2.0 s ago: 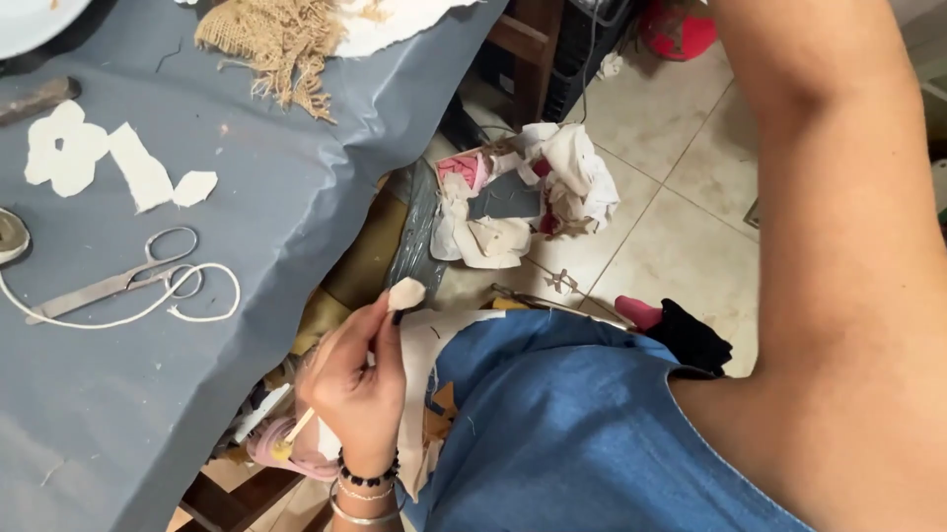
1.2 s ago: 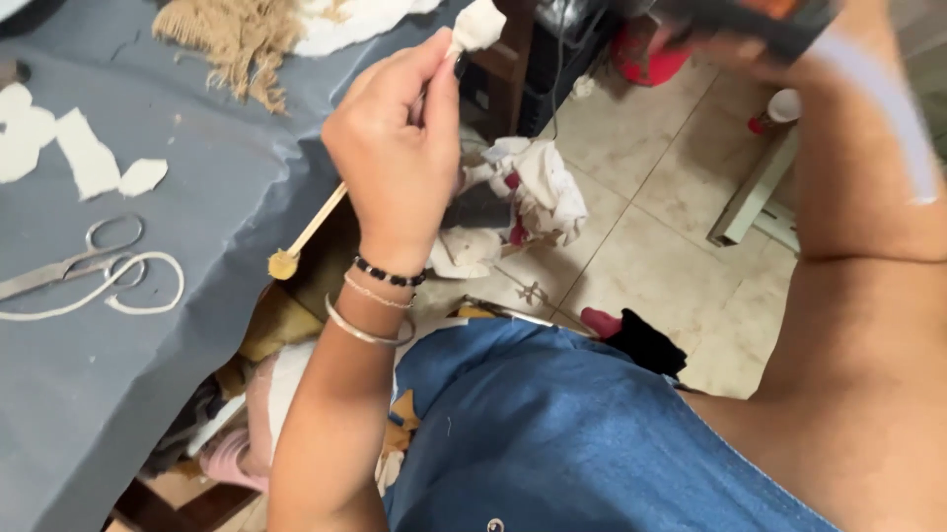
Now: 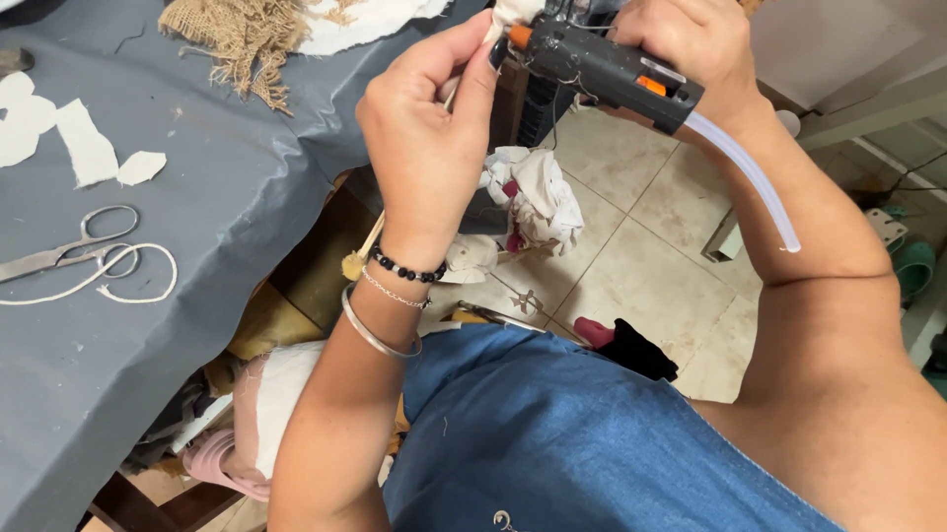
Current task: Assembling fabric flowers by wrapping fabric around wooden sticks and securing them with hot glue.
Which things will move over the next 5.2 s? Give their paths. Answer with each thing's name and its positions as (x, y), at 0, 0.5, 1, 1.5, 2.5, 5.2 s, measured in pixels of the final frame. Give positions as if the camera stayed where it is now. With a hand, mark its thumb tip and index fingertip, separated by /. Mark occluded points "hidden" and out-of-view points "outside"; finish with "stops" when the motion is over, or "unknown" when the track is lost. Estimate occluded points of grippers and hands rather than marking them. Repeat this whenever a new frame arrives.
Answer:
wooden stick with white fabric bud and yellow tip: (441, 100) (463, 81) (472, 98) (316, 168) (285, 215) (115, 529)
black hot glue gun: (610, 71) (611, 74) (618, 75) (679, 44) (604, 133) hidden
left hand: (483, 51)/(489, 20) (484, 53)/(479, 21) (477, 68)/(493, 86) (459, 78)/(473, 56) (471, 120)/(440, 142) (196, 405)/(202, 417)
right hand: (586, 74)/(622, 53) (573, 95)/(621, 59) (567, 86)/(614, 60) (688, 62)/(659, 44) (601, 133)/(636, 99) unknown

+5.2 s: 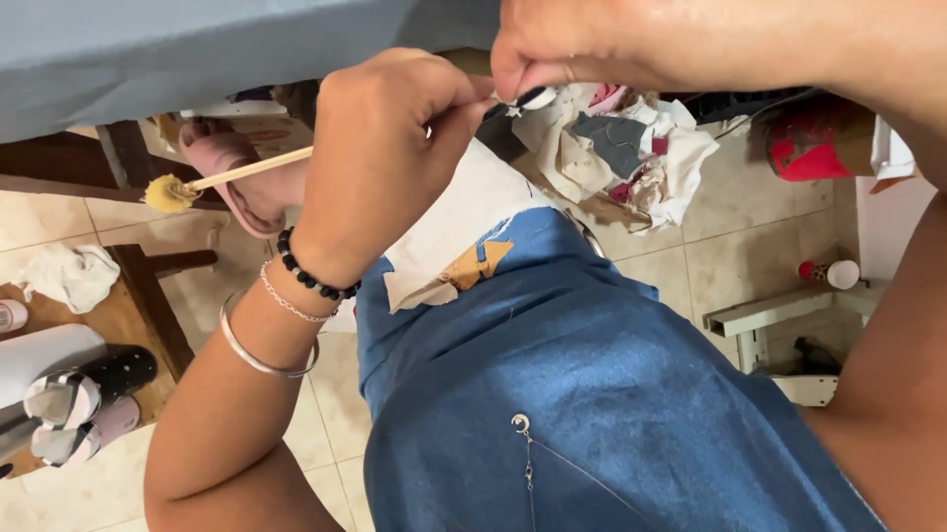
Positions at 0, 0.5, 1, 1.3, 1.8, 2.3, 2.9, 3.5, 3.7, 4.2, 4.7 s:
wooden stick with white fabric bud and yellow tip: (303, 154) (317, 142) (317, 150) (327, 154) (336, 160) (330, 164) (317, 175) (291, 189) (292, 189) (301, 179) (296, 183)
white cotton string: hidden hidden (546, 69) (551, 10) (553, 23) (558, 27) (559, 24) (574, 3) outside (572, 19) outside
left hand: (472, 100)/(470, 119) (488, 90)/(482, 113) (490, 91)/(491, 100) (496, 92)/(493, 107) (502, 95)/(504, 102) (503, 102)/(515, 103) (519, 114)/(512, 101) (486, 90)/(483, 80) (495, 93)/(488, 79) (515, 111)/(518, 103) (499, 90)/(503, 80)

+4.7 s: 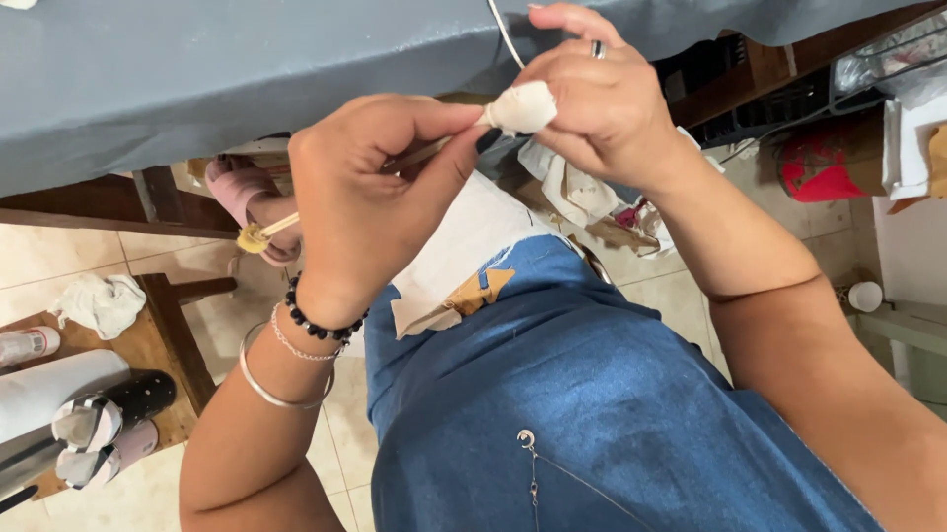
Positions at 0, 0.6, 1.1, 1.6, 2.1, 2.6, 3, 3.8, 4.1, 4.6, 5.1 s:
wooden stick with white fabric bud and yellow tip: (294, 219) (293, 197) (301, 188) (303, 181) (284, 180) (277, 163) (270, 162) (256, 148) (243, 145) (253, 144) (266, 123)
white cotton string: (513, 52) (488, 95) (480, 89) (473, 82) (479, 49) (476, 48) (451, 28) (457, 21) (450, 7) (445, 24) (449, 17)
left hand: (480, 130)/(482, 121) (443, 75)/(447, 81) (442, 86)/(452, 90) (453, 90)/(462, 101) (450, 76)/(461, 63) (426, 27)/(444, 14) (419, 37)/(430, 35) (437, 57)/(451, 57) (393, 23)/outside (401, 2)/(407, 6) (435, 52)/(442, 48)
right hand: (524, 114)/(516, 116) (527, 74)/(514, 85) (455, 49)/(468, 43) (480, 48)/(467, 59) (481, 30)/(455, 34) (501, 50)/(490, 38) (480, 27)/(490, 8) outside (472, 45)/(486, 40) (473, 4)/(464, 10) outside

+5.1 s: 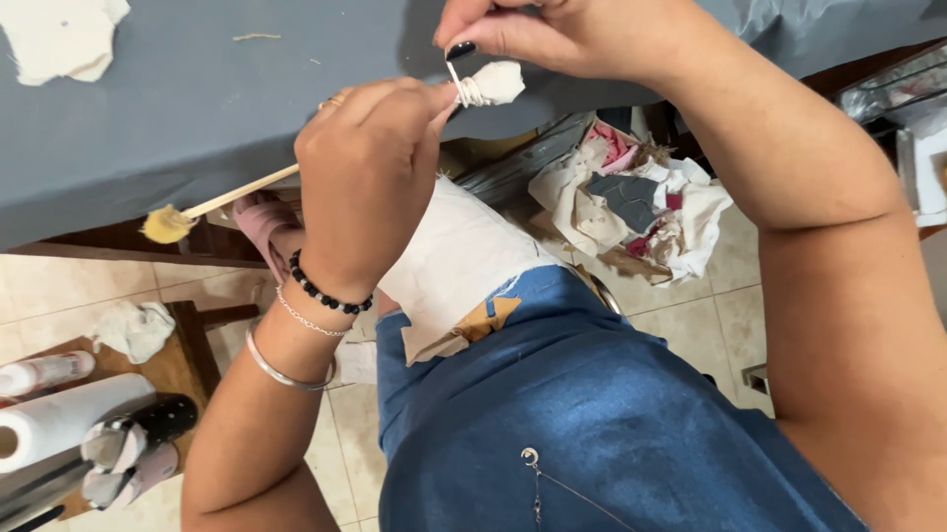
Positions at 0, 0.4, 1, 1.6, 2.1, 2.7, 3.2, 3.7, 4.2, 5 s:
wooden stick with white fabric bud and yellow tip: (293, 170) (276, 191) (278, 175) (262, 164) (271, 166) (260, 151) (261, 146) (263, 154) (256, 174) (259, 174)
white cotton string: (454, 77) (450, 66) (445, 68) (432, 49) (441, 32) (430, 42) (431, 50) (426, 55) (433, 52) (432, 8)
left hand: (441, 107)/(448, 104) (428, 82)/(436, 72) (395, 56)/(412, 39) (415, 66)/(423, 60) (403, 54)/(415, 38) (380, 45)/(408, 24) (377, 47)/(399, 27) (379, 51)/(397, 37) (392, 68)/(399, 40) (394, 69)/(411, 56)
right hand: (471, 40)/(444, 41) (453, 58)/(444, 55) (466, 69)/(463, 60) (447, 21)/(428, 32) (445, 66)/(433, 55) (446, 73)/(436, 63) (457, 69)/(448, 63) (450, 66)/(446, 55) (457, 41)/(471, 41) outside/(522, 5)

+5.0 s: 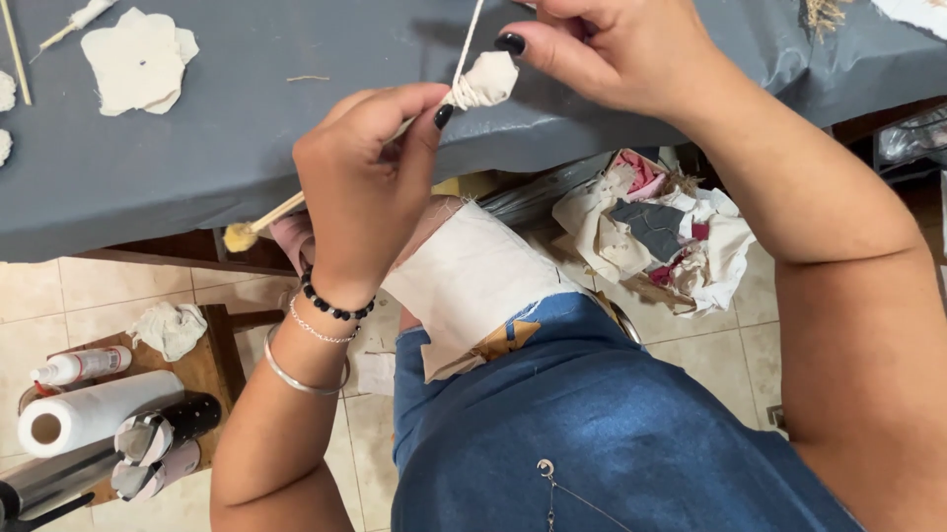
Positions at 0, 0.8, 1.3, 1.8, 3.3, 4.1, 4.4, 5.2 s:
wooden stick with white fabric bud and yellow tip: (299, 198) (296, 193) (294, 204) (282, 191) (288, 213) (276, 216) (281, 209) (282, 196)
white cotton string: (466, 47) (475, 40) (493, 49) (510, 58) (450, 97) (466, 101) (464, 86) (447, 80)
left hand: (428, 105)/(444, 94) (436, 103)/(445, 98) (430, 101)/(437, 97) (433, 118)/(444, 122) (414, 115)/(427, 119) (431, 120)/(438, 122) (422, 100)/(435, 105) (411, 92)/(421, 92)
right hand: (514, 39)/(552, 46) (519, 55)/(477, 19) unknown

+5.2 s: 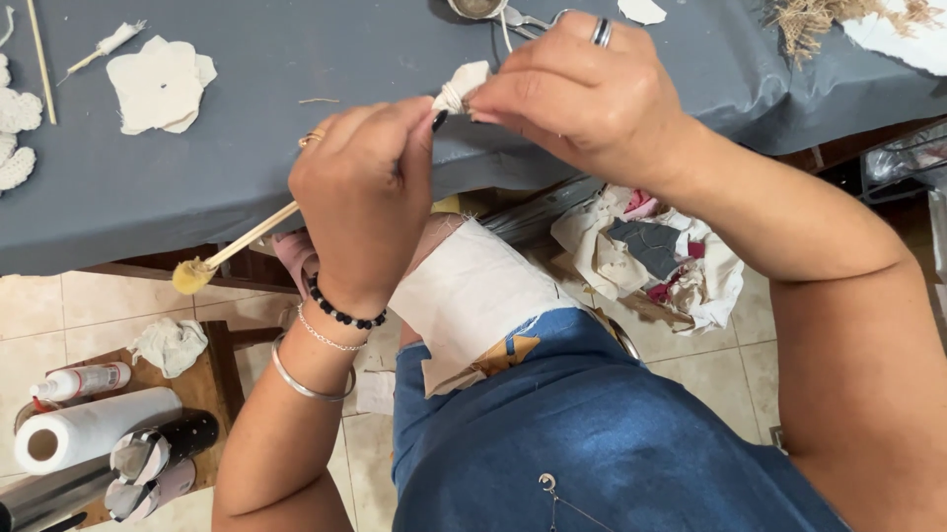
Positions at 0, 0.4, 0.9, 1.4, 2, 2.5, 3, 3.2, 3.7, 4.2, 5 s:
wooden stick with white fabric bud and yellow tip: (294, 207) (306, 212) (299, 213) (305, 206) (308, 216) (322, 213) (313, 207) (317, 215) (304, 214) (308, 214) (310, 202)
white cotton string: (451, 100) (463, 124) (471, 113) (461, 85) (469, 105) (486, 100) (472, 112) (498, 103) (474, 122) (463, 119) (464, 120)
left hand: (418, 111)/(427, 112) (438, 128)/(441, 135) (440, 128)/(452, 126) (427, 102)/(436, 96) (431, 124)/(446, 115) (442, 125)/(464, 110) (424, 114)/(441, 105) (440, 135)/(461, 125) (424, 121)/(444, 112) (416, 113)/(433, 104) (410, 132)/(447, 128)
right hand: (479, 100)/(481, 87) (465, 86)/(478, 85) (469, 81)/(461, 92) (467, 102)/(456, 95) (466, 97)/(449, 99) (477, 129)/(469, 125) (488, 125)/(481, 119) (494, 93)/(491, 89) (477, 143)/(469, 136) (473, 132)/(464, 126) (465, 102)/(474, 89)

